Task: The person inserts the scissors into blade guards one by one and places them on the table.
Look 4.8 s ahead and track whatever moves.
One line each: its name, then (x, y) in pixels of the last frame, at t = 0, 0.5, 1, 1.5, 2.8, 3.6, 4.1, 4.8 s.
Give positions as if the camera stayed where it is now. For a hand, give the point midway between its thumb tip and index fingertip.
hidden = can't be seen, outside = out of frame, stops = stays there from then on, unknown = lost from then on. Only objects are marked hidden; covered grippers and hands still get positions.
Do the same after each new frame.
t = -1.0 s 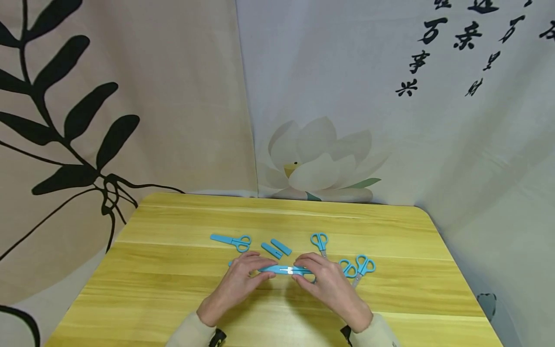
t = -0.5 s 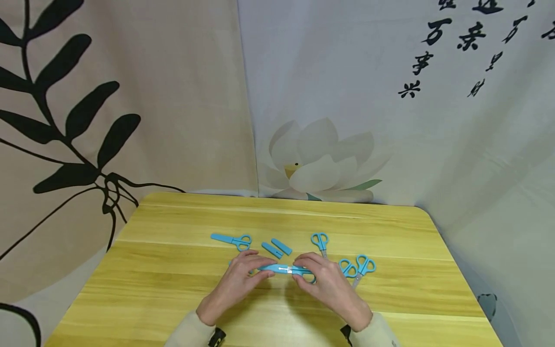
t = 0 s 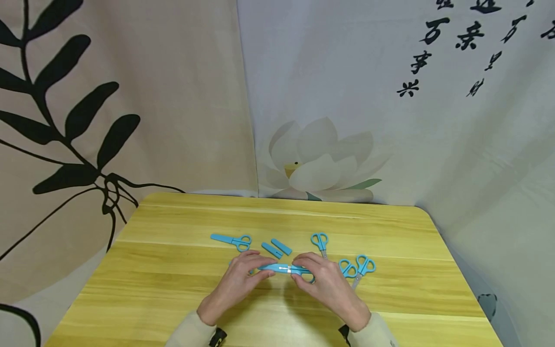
blue-handled scissors: (294, 270) (294, 270) (296, 268) (294, 268) (284, 270) (269, 269) (232, 262) (213, 257)
blue blade guard: (275, 268) (274, 269) (275, 266) (275, 267) (267, 270) (252, 268) (216, 261) (197, 255)
left hand: (270, 269) (270, 269) (267, 267) (268, 267) (270, 271) (249, 269) (214, 261) (197, 256)
right hand: (287, 272) (288, 271) (289, 270) (287, 270) (279, 271) (275, 263) (289, 259) (290, 259)

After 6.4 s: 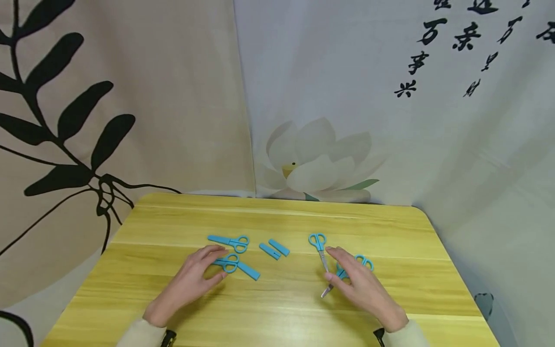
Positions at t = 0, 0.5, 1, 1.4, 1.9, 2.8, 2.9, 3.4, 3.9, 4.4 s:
blue-handled scissors: (365, 264) (365, 264) (363, 276) (367, 279) (370, 280) (363, 277) (362, 278) (353, 277) (343, 276) (332, 276)
blue blade guard: (248, 271) (248, 271) (248, 271) (248, 271) (248, 271) (249, 271) (250, 271) (250, 272) (256, 272) (263, 276)
left hand: (223, 262) (237, 271) (242, 273) (242, 274) (244, 271) (249, 273) (250, 275) (252, 276) (258, 275) (263, 278)
right hand: (321, 262) (336, 263) (351, 273) (356, 277) (360, 281) (355, 278) (354, 278) (346, 277) (338, 277) (323, 277)

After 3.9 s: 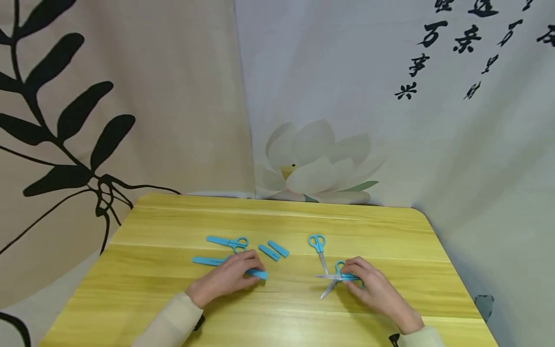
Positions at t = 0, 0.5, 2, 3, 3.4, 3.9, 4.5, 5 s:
blue-handled scissors: (343, 278) (332, 278) (304, 279) (298, 276) (296, 275) stops
blue blade guard: (256, 274) (262, 277) (263, 276) (266, 274) (267, 273) (269, 273) stops
left hand: (258, 276) (263, 279) (263, 277) (265, 275) (266, 275) (268, 274) stops
right hand: (338, 279) (323, 279) (299, 279) (292, 276) (289, 275) (285, 276) stops

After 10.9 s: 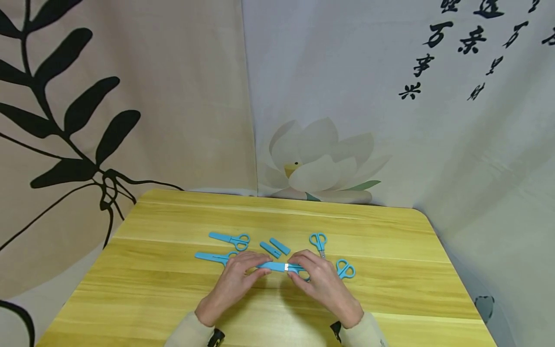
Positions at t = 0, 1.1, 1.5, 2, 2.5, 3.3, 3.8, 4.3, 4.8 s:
blue-handled scissors: (291, 268) (291, 268) (293, 270) (290, 268) (290, 268) (289, 266) (290, 267) (287, 272) (280, 276)
right hand: (282, 269) (282, 270) (286, 271) (282, 270) (281, 269) (280, 267) (280, 267) (279, 271) (270, 275)

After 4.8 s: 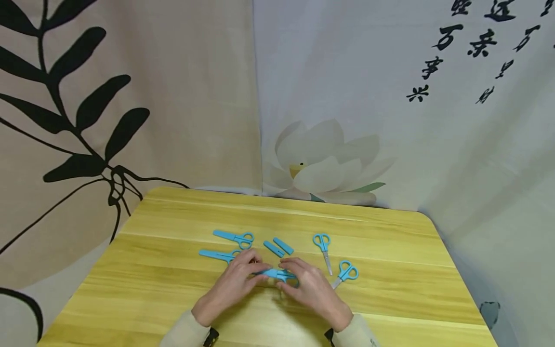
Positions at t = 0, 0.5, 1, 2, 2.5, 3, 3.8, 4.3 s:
blue-handled scissors: (283, 276) (256, 275) (235, 275) (219, 281) (225, 284) stops
blue blade guard: (269, 273) (242, 271) (220, 273) (201, 275) stops
left hand: (265, 274) (238, 271) (217, 273) (206, 277) (210, 270) (238, 264) (268, 256) (275, 254)
right hand: (273, 275) (285, 266) (298, 264) (308, 261) (329, 258) (335, 276) (336, 282) (337, 283)

